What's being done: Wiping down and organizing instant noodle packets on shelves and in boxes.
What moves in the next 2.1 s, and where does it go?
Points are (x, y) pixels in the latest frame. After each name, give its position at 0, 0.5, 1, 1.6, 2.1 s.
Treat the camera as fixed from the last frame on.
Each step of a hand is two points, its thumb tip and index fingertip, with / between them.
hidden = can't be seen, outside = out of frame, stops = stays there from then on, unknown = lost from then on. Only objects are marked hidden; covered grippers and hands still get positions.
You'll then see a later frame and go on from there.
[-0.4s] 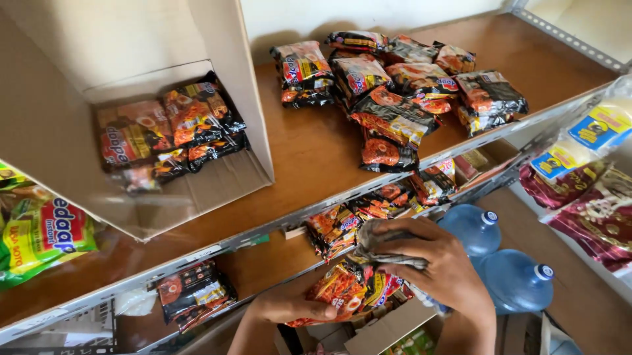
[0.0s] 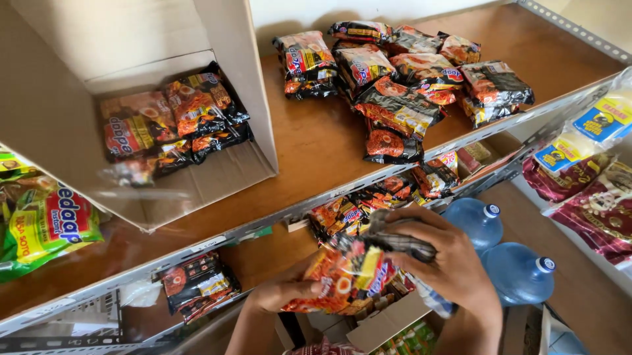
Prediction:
orange and black instant noodle packet: (346, 279) (345, 269) (339, 259) (311, 223) (347, 234)
grey wiping cloth: (403, 248) (419, 245) (384, 229) (347, 282) (340, 296)
left hand: (319, 293)/(338, 259) (306, 278)/(337, 267) (316, 249)/(345, 248) (306, 265)/(313, 233) (297, 252)/(341, 258)
right hand: (389, 260)/(390, 234) (408, 235)/(405, 222) (370, 236)/(368, 219) (352, 289)/(352, 273) (350, 306)/(352, 290)

